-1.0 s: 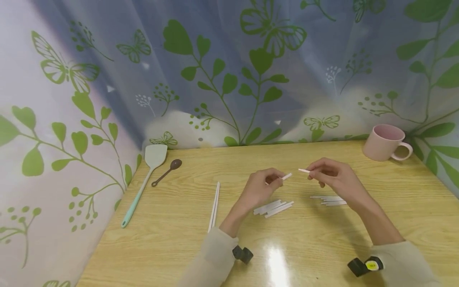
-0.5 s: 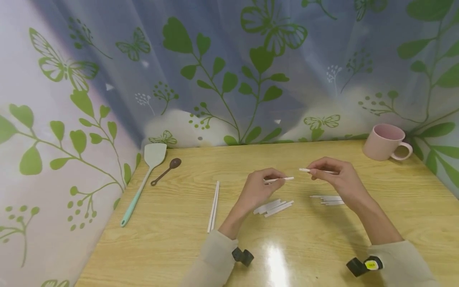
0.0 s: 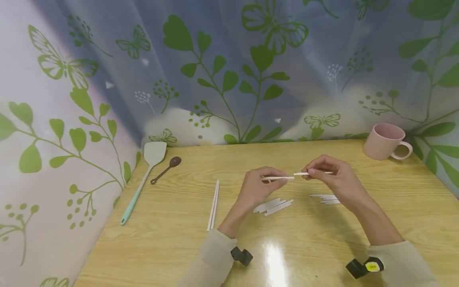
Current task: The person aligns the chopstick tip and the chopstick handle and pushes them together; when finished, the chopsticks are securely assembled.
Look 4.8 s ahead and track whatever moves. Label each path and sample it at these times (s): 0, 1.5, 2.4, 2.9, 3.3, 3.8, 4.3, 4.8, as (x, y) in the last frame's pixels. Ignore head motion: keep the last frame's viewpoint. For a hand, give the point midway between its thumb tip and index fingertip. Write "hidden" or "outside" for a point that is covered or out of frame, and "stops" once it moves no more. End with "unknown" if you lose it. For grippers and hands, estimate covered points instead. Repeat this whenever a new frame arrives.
white chopstick handle: (278, 178) (276, 175) (277, 176) (279, 176) (277, 176) (269, 176) (261, 183) (245, 198)
white chopstick tip: (313, 173) (313, 172) (314, 173) (316, 173) (314, 173) (306, 171) (291, 170) (263, 172)
left hand: (284, 176) (284, 174) (286, 175) (289, 174) (287, 173) (269, 173) (251, 185) (240, 204)
right hand: (303, 168) (304, 168) (298, 174) (298, 174) (297, 174) (295, 171) (286, 167) (259, 164)

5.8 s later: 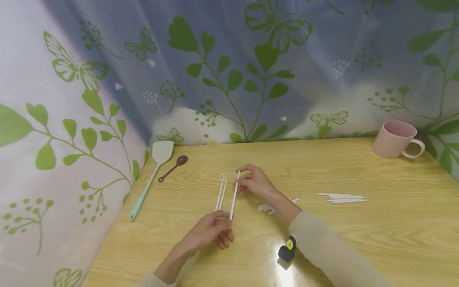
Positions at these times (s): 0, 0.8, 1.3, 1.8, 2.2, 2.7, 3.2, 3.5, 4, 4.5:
white chopstick handle: (232, 210) (226, 218) stops
white chopstick tip: (237, 182) (232, 191) (231, 193) (232, 187) stops
white chopstick handle: (264, 206) (264, 206) (264, 206) (264, 206) (264, 206) (264, 206) (264, 206) (264, 206) (278, 197) (278, 197)
left hand: (233, 215) (226, 215) (226, 214) (227, 211) (235, 197) (255, 191) (265, 194) (269, 195) stops
right hand: (237, 174) (233, 179) (234, 176) (236, 174) (254, 170) (292, 171) (316, 177) (327, 180) (331, 190) (331, 191)

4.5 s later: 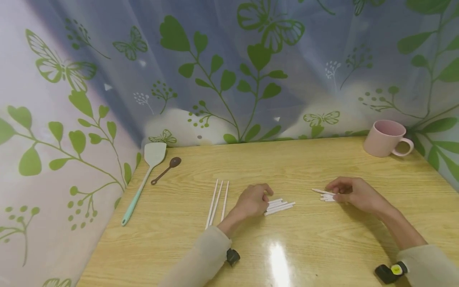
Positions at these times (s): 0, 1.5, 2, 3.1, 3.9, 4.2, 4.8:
white chopstick handle: (273, 202) (265, 172) (261, 171) (264, 173) (265, 175) (267, 175) (257, 175)
white chopstick tip: (328, 192) (303, 172) (300, 169) (302, 170) (302, 173) (301, 172) (293, 172)
left hand: (266, 197) (269, 170) (270, 168) (272, 172) (274, 174) (276, 175) (264, 172)
right hand: (324, 190) (296, 169) (292, 168) (292, 169) (286, 173) (285, 173) (282, 171)

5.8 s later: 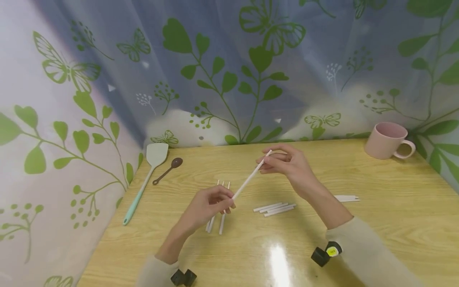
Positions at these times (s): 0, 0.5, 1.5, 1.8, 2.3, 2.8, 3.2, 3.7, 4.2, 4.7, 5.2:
white chopstick handle: (241, 189) (236, 206) (231, 221) (230, 222) (228, 222) (231, 225) stops
white chopstick tip: (263, 162) (248, 176) (237, 193) (237, 193) (231, 195) (228, 192) stops
left hand: (234, 197) (233, 215) (226, 218) (225, 218) (227, 217) (226, 216) (232, 208) (256, 191) (266, 193) (272, 198) (275, 199)
right hand: (261, 155) (249, 163) (238, 174) (238, 174) (236, 175) (232, 178) (240, 175) (275, 169) (303, 173) (323, 182) (331, 191)

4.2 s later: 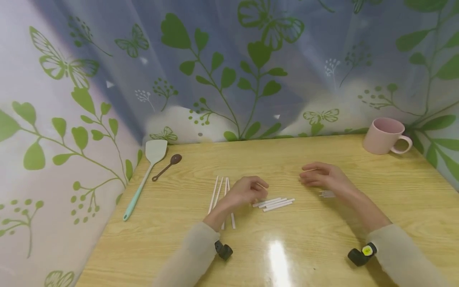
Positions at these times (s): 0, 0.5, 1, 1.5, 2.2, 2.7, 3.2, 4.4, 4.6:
white chopstick handle: (268, 202) (268, 202) (268, 202) (274, 200) (276, 199) (274, 201) (273, 186) (242, 162) (247, 165)
white chopstick tip: (326, 191) (326, 191) (326, 191) (332, 191) (334, 191) (336, 191) (338, 179) (289, 161) (290, 163)
left hand: (266, 188) (271, 194) (274, 194) (278, 199) (275, 201) (272, 203) (274, 190) (261, 165) (262, 166)
right hand: (301, 169) (321, 177) (329, 186) (329, 189) (330, 189) (330, 189) (330, 179) (286, 161) (286, 163)

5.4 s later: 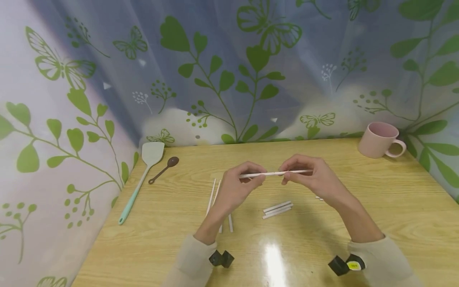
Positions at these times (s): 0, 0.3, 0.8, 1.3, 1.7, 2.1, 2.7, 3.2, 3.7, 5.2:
white chopstick handle: (257, 175) (257, 176) (257, 177) (257, 178) (256, 176) (257, 179) (245, 204) (239, 216) (235, 218) (240, 218)
white chopstick tip: (294, 171) (294, 172) (293, 174) (292, 173) (291, 166) (281, 161) (256, 174) (247, 186) (240, 190) (241, 191)
left hand: (264, 172) (266, 174) (265, 175) (266, 175) (257, 173) (250, 181) (243, 203) (240, 212) (236, 214) (235, 207)
right hand: (281, 170) (280, 171) (279, 172) (278, 172) (283, 165) (276, 157) (254, 164) (245, 176) (238, 180) (237, 174)

